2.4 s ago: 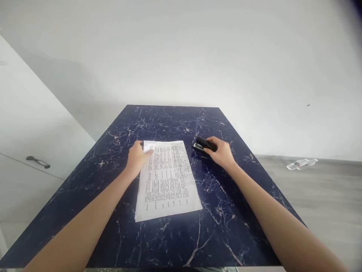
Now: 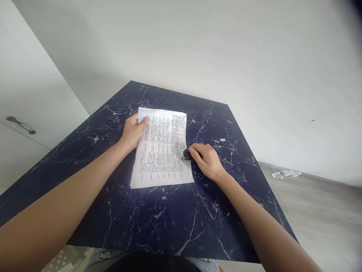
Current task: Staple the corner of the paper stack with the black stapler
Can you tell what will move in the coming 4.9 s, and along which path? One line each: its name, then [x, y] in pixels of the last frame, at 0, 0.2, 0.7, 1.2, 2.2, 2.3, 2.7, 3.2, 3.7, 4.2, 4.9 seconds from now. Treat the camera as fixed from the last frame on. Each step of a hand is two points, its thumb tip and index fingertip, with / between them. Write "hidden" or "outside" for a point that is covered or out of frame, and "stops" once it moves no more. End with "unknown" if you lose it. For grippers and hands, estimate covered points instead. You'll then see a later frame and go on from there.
black stapler: [193, 154] [193, 154] [191, 157] [198, 152] [225, 182] [230, 184] [235, 188] [199, 178] [134, 162] [166, 174] [187, 175]
stack of printed paper: [162, 148] [163, 148] [162, 147] [162, 149] [216, 181] [221, 181] [222, 182] [187, 176] [123, 168] [153, 174] [177, 176]
left hand: [149, 119]/[150, 119] [148, 119]/[150, 119] [149, 119]/[151, 119] [149, 121]/[151, 121] [151, 119]/[153, 123] [151, 118]/[153, 122] [141, 113]/[145, 119] [109, 104]/[112, 108] [85, 106]/[82, 108] [100, 105]/[98, 109] [167, 142]/[173, 137]
right hand: [191, 148]/[191, 156] [191, 149]/[191, 157] [185, 153]/[183, 150] [197, 156]/[200, 153] [222, 181]/[219, 168] [227, 182]/[224, 170] [211, 150]/[216, 135] [174, 142]/[181, 128] [109, 133]/[122, 117] [150, 149]/[145, 139] [185, 192]/[191, 178]

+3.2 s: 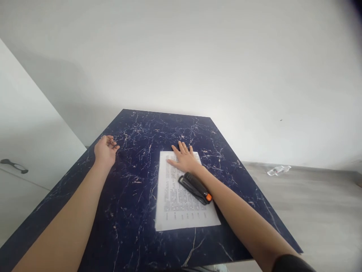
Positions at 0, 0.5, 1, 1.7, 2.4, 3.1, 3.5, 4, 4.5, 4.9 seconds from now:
black stapler: [195, 188] [135, 184] [164, 190] [183, 187] [176, 166] [175, 165] [174, 160] [180, 160] [178, 165] [178, 165]
stack of printed paper: [184, 189] [125, 191] [154, 192] [173, 189] stops
small strip of staples: hidden hidden hidden hidden hidden hidden hidden [152, 146] [178, 162] [182, 158]
left hand: [108, 136]/[111, 138] [87, 140]/[84, 142] [100, 138]/[99, 141] [162, 160]/[167, 155] [159, 154]/[165, 151] [162, 176]/[168, 156] [163, 154]/[166, 152] [151, 144]/[150, 143] [175, 167]/[173, 165] [172, 167]/[171, 162]
right hand: [168, 160]/[173, 145] [110, 161]/[120, 144] [147, 169]/[142, 161] [182, 203]/[186, 189] [186, 158]/[177, 153] [177, 170]/[175, 163] [179, 169]/[169, 167] [181, 165]/[181, 159] [180, 165]/[177, 160] [183, 161]/[182, 161]

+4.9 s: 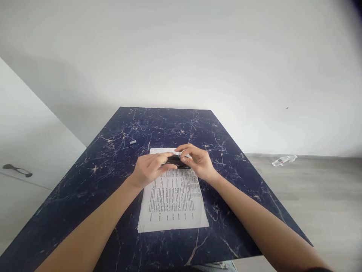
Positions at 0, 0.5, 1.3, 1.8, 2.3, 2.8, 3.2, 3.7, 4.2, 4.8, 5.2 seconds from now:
black stapler: [178, 162] [178, 162] [178, 162] [178, 162] [178, 162] [178, 162] [178, 162] [175, 165] [202, 149] [200, 160] [196, 163]
stack of printed paper: [172, 187] [172, 187] [172, 187] [172, 187] [172, 187] [172, 187] [172, 187] [176, 194] [174, 190] [167, 180] [165, 180]
small strip of staples: [133, 142] [140, 143] [150, 145] [158, 160] hidden hidden hidden hidden hidden hidden hidden
small strip of staples: [179, 155] hidden hidden hidden hidden hidden hidden [214, 144] stops
left hand: [171, 165]/[170, 159] [136, 146]/[135, 140] [148, 144]/[152, 143] [160, 164]/[162, 162] [160, 164]/[163, 163] [160, 165]/[164, 163] [152, 165]/[160, 159] [167, 164]/[171, 160] [160, 156]/[163, 152] [154, 149]/[156, 147] [154, 149]/[156, 148]
right hand: [183, 157]/[182, 158] [213, 143]/[211, 143] [202, 145]/[199, 146] [201, 147]/[198, 148] [201, 147]/[197, 148] [201, 147]/[197, 148] [194, 146]/[191, 148] [175, 168]/[173, 162] [202, 152]/[200, 146] [201, 163]/[195, 159] [194, 168]/[190, 164]

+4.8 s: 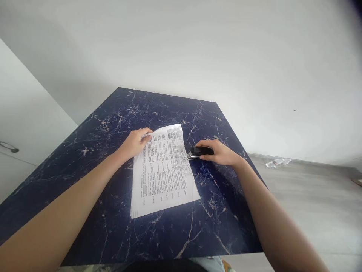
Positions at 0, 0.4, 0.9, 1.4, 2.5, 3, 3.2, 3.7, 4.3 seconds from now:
black stapler: [201, 153] [197, 156] [194, 159] [196, 159] [191, 164] [191, 164] [191, 165] [193, 163] [198, 145]
right hand: [201, 157]/[196, 152] [194, 160]/[190, 156] [185, 149]/[199, 158] [193, 150]/[204, 157] [185, 153]/[193, 162] [184, 153]/[193, 164] [184, 154]/[192, 165] [182, 155]/[187, 163] [196, 147]/[196, 146]

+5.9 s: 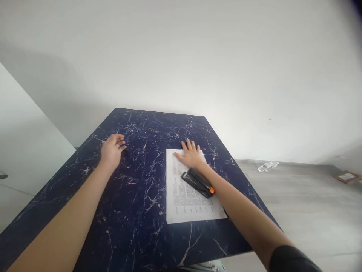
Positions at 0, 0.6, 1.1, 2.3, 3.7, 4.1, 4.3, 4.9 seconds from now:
black stapler: [198, 183] [130, 180] [173, 187] [175, 164] [177, 158] [182, 158] [179, 166] [177, 170]
stack of printed paper: [191, 184] [123, 189] [168, 189] [175, 190] stops
small strip of staples: hidden hidden hidden hidden hidden [152, 145] [152, 141] [175, 163]
small strip of staples: [207, 149] [207, 149] [207, 149] [207, 149] [207, 149] [207, 149] [207, 149] [185, 152]
left hand: [115, 135]/[121, 138] [69, 142]/[72, 141] [129, 144]/[132, 141] [154, 154]/[158, 154] [160, 151]/[165, 152] [150, 146]/[150, 144] [148, 142]/[148, 140] [174, 166]/[172, 160]
right hand: [174, 153]/[183, 142] [111, 151]/[115, 140] [159, 170]/[151, 161] [179, 163]/[174, 157] [183, 171]/[174, 169] [188, 161]/[184, 154] [182, 170]/[182, 164] [178, 170]/[174, 163]

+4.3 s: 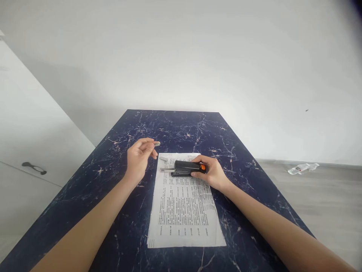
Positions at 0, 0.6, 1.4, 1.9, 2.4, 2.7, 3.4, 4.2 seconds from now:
small strip of staples: [157, 143] [182, 167] [207, 154] [219, 148] stops
left hand: [154, 143]/[154, 141] [182, 171]/[179, 164] [165, 159]/[168, 159] [169, 171]/[171, 170] [170, 174]/[173, 174] [171, 175]/[174, 175] [166, 175]/[175, 171] [177, 177]/[181, 167]
right hand: [192, 173]/[192, 167] [187, 175]/[181, 168] [214, 146]/[216, 143] [189, 174]/[185, 164] [189, 174]/[184, 165] [188, 175]/[184, 165] [189, 174]/[184, 166] [187, 179]/[183, 169]

